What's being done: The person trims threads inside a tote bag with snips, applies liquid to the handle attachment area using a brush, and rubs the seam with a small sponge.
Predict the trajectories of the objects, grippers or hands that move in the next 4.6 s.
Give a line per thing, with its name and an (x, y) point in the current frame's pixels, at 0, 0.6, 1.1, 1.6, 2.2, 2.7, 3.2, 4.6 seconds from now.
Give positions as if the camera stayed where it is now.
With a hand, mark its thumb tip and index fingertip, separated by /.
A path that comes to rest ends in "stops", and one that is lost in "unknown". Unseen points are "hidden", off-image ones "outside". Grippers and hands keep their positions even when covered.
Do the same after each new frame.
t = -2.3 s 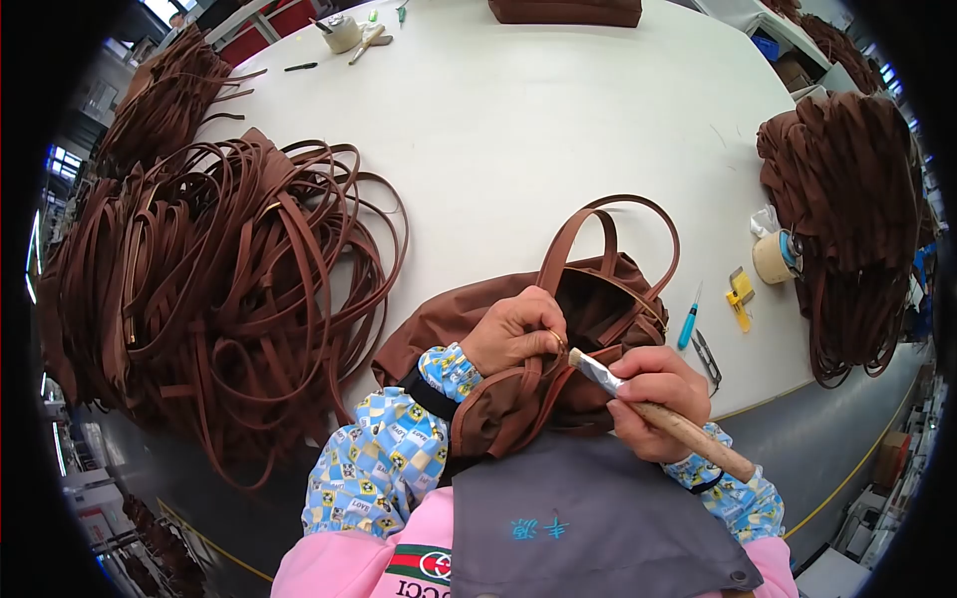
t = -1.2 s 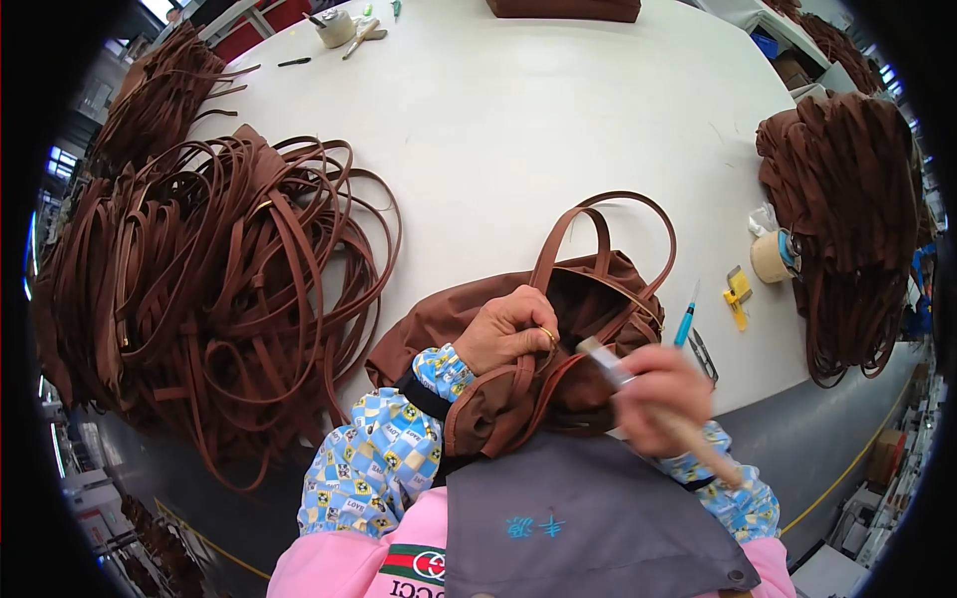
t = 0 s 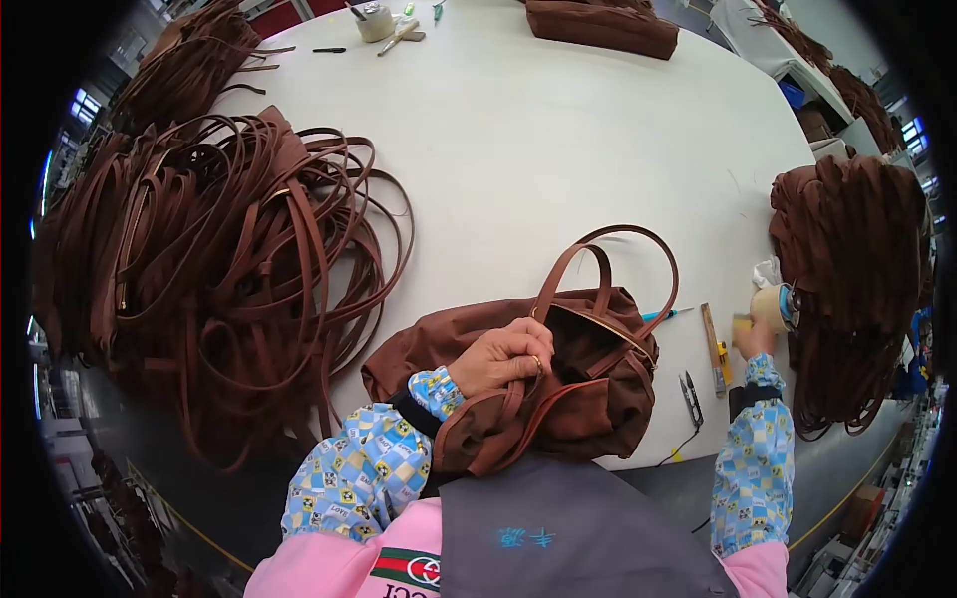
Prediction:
brown tote bag: (516, 374) (502, 372) (496, 376) stops
small yellow sponge: (743, 326) (555, 384) (535, 398) (537, 396) (538, 376) (531, 383) (527, 382) (543, 381)
teal-handled awl: (661, 315) (666, 235) stops
left hand: (543, 371)/(543, 377) (538, 372)/(543, 372) (533, 368)/(538, 373) (533, 367)/(538, 371) (531, 362)/(537, 369) stops
right hand: (737, 329)/(746, 316) (558, 388)/(574, 370) (546, 405)/(561, 389) (548, 400)/(562, 384) (545, 383)/(564, 363) (541, 386)/(560, 368) (539, 383)/(558, 366) (553, 384)/(570, 369)

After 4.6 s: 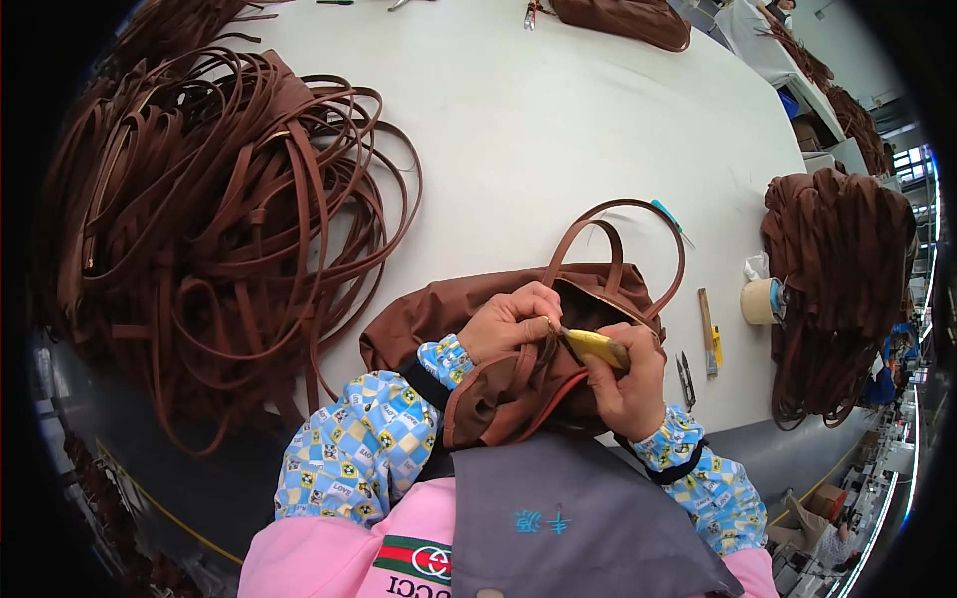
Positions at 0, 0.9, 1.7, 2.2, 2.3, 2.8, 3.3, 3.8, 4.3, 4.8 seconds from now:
brown tote bag: (513, 341) (516, 337) (516, 337) (519, 336) (518, 337) (537, 328) (613, 339) (586, 343) (545, 327) (539, 327)
small yellow sponge: (595, 347) (565, 333) (590, 356) (598, 364) (604, 362) (601, 366) (627, 355) (596, 391) (587, 394) (586, 388)
left hand: (552, 326)/(555, 334) (554, 328)/(558, 334) (554, 328)/(557, 336) (563, 335)/(562, 341) (562, 337)/(562, 343) (568, 347)/(565, 346) (565, 372)/(564, 355) (558, 352)/(552, 347) stops
right hand: (586, 353)/(606, 337) (556, 345)/(579, 328) (578, 362)/(598, 348) (586, 365)/(606, 351) (592, 371)/(614, 358) (588, 374)/(606, 361) (617, 359)/(637, 323) (587, 400)/(599, 372) (578, 401)/(595, 372) (576, 392)/(596, 364)

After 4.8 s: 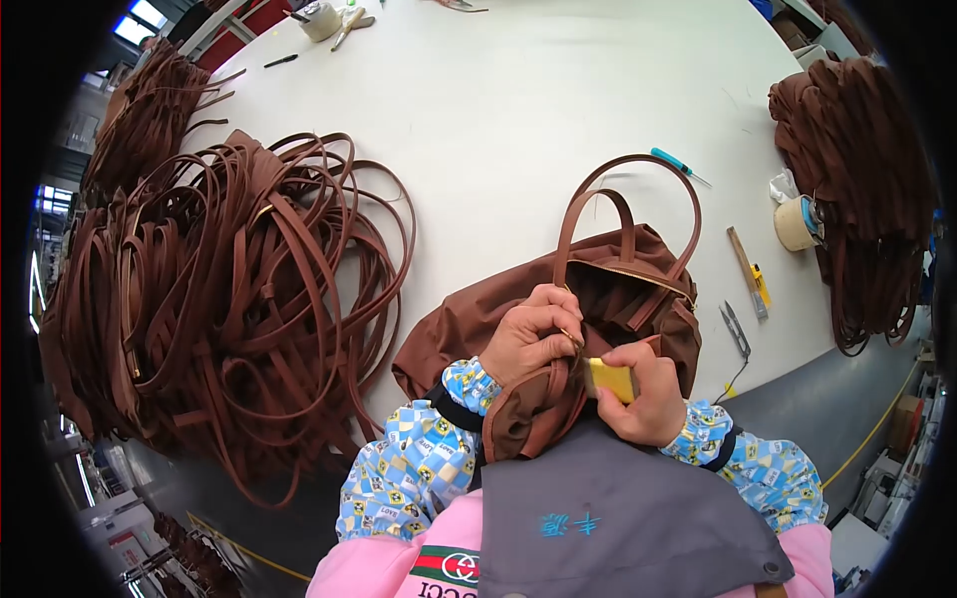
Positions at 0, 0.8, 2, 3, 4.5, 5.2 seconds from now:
small yellow sponge: (610, 380) (620, 341) (616, 363) (621, 369) stops
left hand: (578, 351)/(575, 345) (579, 349)/(577, 343) (592, 365)/(591, 349) (591, 365)/(590, 352) (591, 368)/(593, 354) (597, 376)/(595, 361)
right hand: (603, 385)/(614, 354) (609, 348)/(631, 325) (607, 360)/(609, 358) (615, 361)/(618, 362) stops

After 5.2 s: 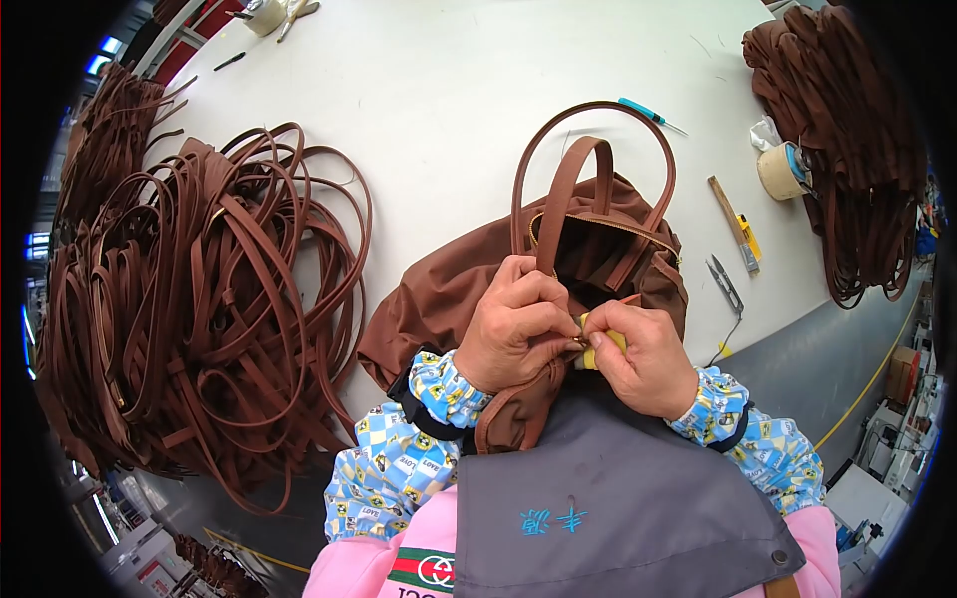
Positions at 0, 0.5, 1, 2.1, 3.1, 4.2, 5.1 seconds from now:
brown tote bag: (526, 290) (529, 289) (553, 293) (549, 301) (498, 349) (445, 369) (554, 308)
wooden-handled brush: (733, 223) (733, 223) (733, 223) (826, 175) (643, 461) (616, 485) (831, 180)
small yellow sponge: (601, 341) (603, 342) (697, 267) (682, 276) stops
left hand: (573, 349)/(567, 334) (567, 343)/(563, 327) (548, 329)/(555, 323) (531, 318)/(529, 314) (530, 376)/(525, 369) (476, 384)/(472, 378) (514, 341)/(516, 337)
right hand: (597, 336)/(596, 336) (604, 336)/(605, 334) (699, 268)/(700, 252) (812, 159)/(812, 157) (584, 439)/(591, 436) (566, 449)/(572, 451) (816, 165)/(817, 166)

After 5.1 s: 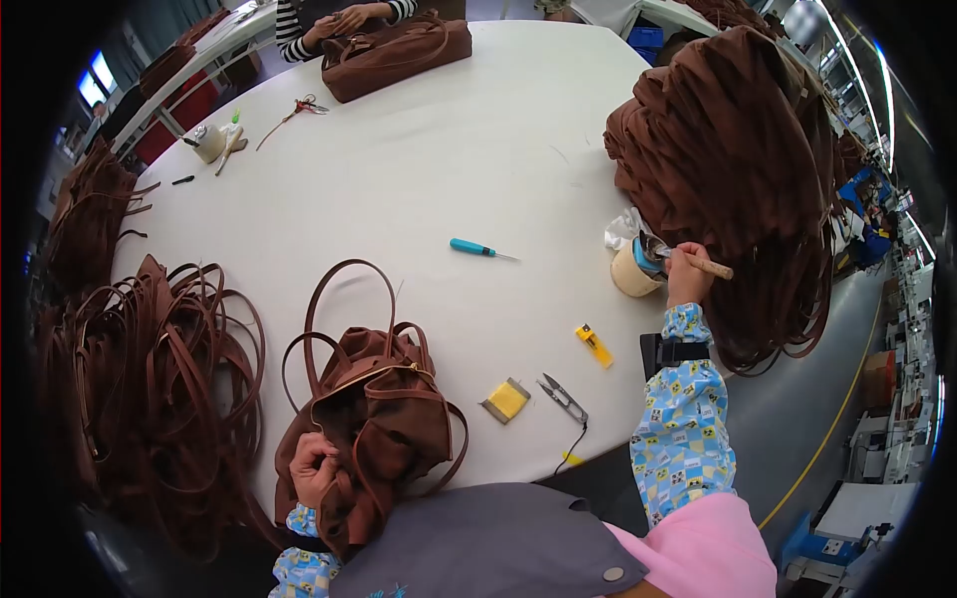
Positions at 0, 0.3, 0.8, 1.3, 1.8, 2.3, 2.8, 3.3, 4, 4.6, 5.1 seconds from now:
brown tote bag: (366, 434) (361, 435) (322, 458) (327, 452) (326, 442) (318, 442) stops
wooden-handled brush: (692, 260) (701, 267) (413, 486) (560, 403) (519, 395) stops
small yellow sponge: (505, 399) (505, 399) (505, 399) (505, 399) (501, 401) (339, 446) (345, 457) (334, 448) (348, 482) (331, 460) (320, 461)
right hand: (672, 250)/(675, 249) (680, 250)/(684, 249) (360, 494)/(361, 488) (522, 402)/(533, 390) (496, 417)/(516, 387) (334, 446)/(345, 425) (345, 457)/(347, 435) (334, 450)/(339, 428) (351, 482)/(350, 461) (332, 464)/(330, 441) (324, 463)/(319, 443)

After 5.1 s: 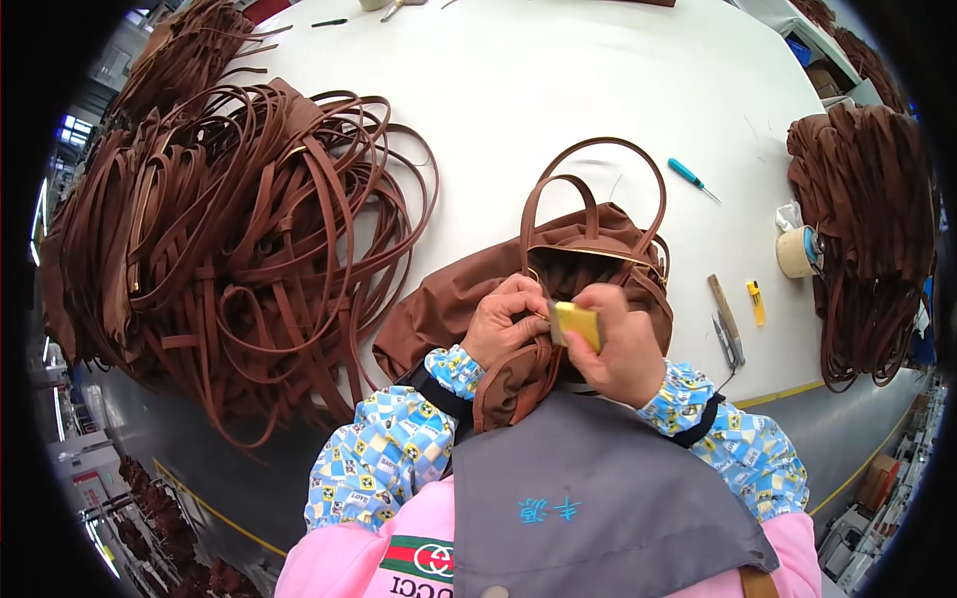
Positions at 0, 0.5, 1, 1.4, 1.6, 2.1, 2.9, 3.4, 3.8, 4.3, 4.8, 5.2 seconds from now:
small yellow sponge: (576, 326) (578, 328) (578, 336) (576, 332) (583, 352) (584, 346) (575, 335) (573, 352) (577, 346) (577, 349) (613, 375) (595, 395)
left hand: (550, 325)/(549, 318) (552, 328)/(549, 320) (550, 325)/(548, 320) (550, 326)/(548, 319) (550, 327)/(549, 320) (550, 328)/(549, 320) (549, 328)/(548, 321) (549, 327)/(547, 322) (548, 324)/(546, 319) (547, 325)/(545, 320) (563, 381)/(572, 331) (562, 379)/(564, 379)
right hand: (569, 331)/(584, 302) (576, 331)/(586, 305) (570, 340)/(578, 318) (573, 338)/(579, 312) (578, 353)/(585, 333) (579, 349)/(587, 324) (571, 339)/(586, 312) (571, 356)/(582, 328) (576, 348)/(590, 322) (575, 352)/(590, 326) (609, 388)/(626, 348) (597, 420)/(608, 375)

